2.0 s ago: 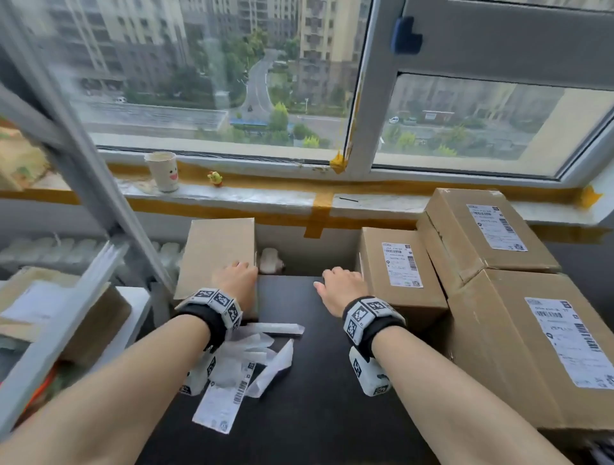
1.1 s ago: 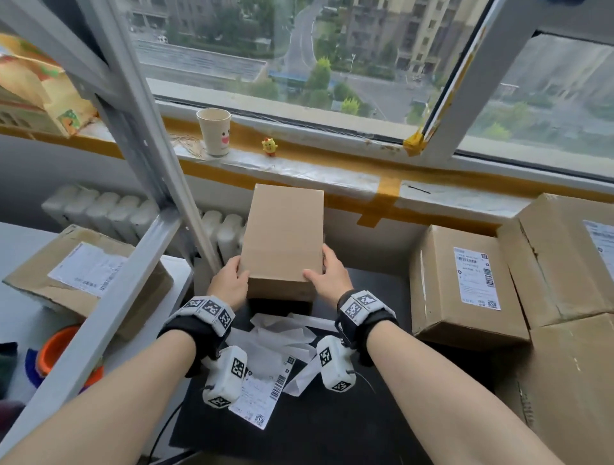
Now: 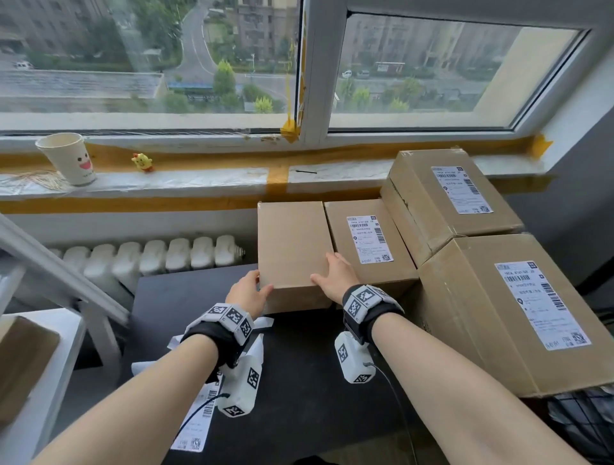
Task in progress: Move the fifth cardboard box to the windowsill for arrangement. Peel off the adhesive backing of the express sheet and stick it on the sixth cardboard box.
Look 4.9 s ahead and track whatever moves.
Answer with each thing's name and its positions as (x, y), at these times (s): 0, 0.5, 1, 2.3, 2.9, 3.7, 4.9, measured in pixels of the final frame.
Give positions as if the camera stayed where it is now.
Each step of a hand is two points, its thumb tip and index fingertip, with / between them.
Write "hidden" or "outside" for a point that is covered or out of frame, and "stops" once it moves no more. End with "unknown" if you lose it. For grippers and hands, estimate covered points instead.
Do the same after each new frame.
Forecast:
printed white shipping label: (197, 418) (197, 418) (197, 418) (182, 406) (196, 353) (204, 295) (201, 298)
white label backing sheet: hidden hidden hidden hidden (196, 353) (203, 296) (201, 300)
left hand: (270, 283)/(262, 271) (228, 302)/(235, 295) (156, 404)/(166, 396) (160, 439)/(167, 429) (180, 354)/(187, 341) (207, 297)/(203, 294) (202, 295)/(203, 294)
right hand: (313, 274)/(329, 252) (293, 281)/(301, 282) (223, 376)/(234, 368) (199, 426)/(199, 421) (204, 344)/(212, 348) (211, 298)/(206, 293) (207, 299)/(201, 296)

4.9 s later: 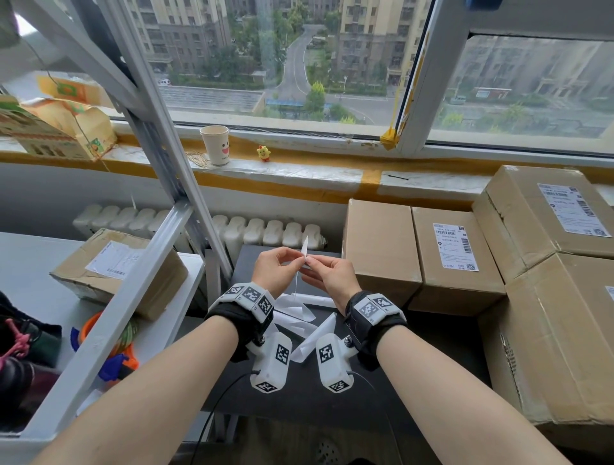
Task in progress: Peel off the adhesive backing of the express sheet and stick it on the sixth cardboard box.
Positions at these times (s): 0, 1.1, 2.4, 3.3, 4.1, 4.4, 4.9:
printed white shipping label: (302, 259) (304, 263) (338, 294) (328, 290) (330, 238) (356, 231) (378, 228)
white label backing sheet: (301, 261) (297, 268) (271, 298) (298, 309) stops
left hand: (304, 257)/(303, 257) (294, 260)/(295, 263) (240, 295)/(246, 295) (265, 306)/(266, 314) (309, 251)/(309, 251) (335, 242)/(334, 243) (367, 235)/(356, 229)
right hand: (308, 259)/(301, 258) (312, 265)/(306, 265) (372, 295)/(367, 297) (335, 297)/(332, 301) (333, 278)/(350, 265) (369, 247)/(373, 249) (395, 231)/(396, 238)

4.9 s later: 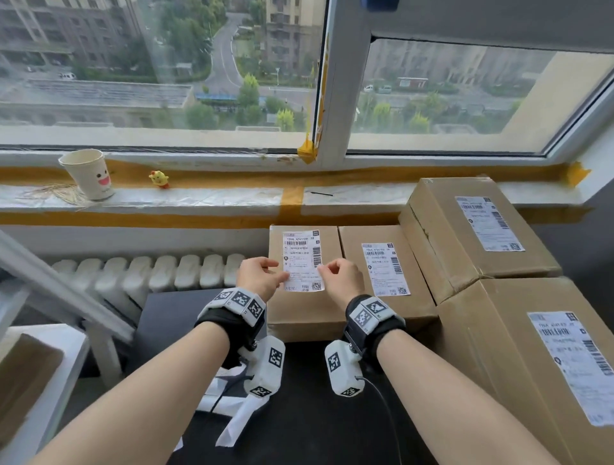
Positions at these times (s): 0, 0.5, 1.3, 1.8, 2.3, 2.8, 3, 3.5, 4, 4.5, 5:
left hand: (289, 273)/(278, 266) (298, 279)/(283, 273) (288, 248)/(287, 240) (301, 288)/(296, 242) (301, 292)/(296, 246) (295, 289)/(290, 256) (306, 307)/(306, 278) (295, 319)/(295, 289) (294, 281)/(291, 257) (298, 285)/(296, 240) (293, 296)/(293, 257)
right hand: (320, 265)/(323, 272) (325, 268)/(327, 275) (319, 250)/(319, 243) (313, 262)/(312, 241) (324, 284)/(323, 259) (318, 315)/(321, 284) (302, 320)/(309, 286) (316, 324)/(324, 290) (301, 282)/(305, 260) (303, 277)/(304, 244) (321, 296)/(316, 263)

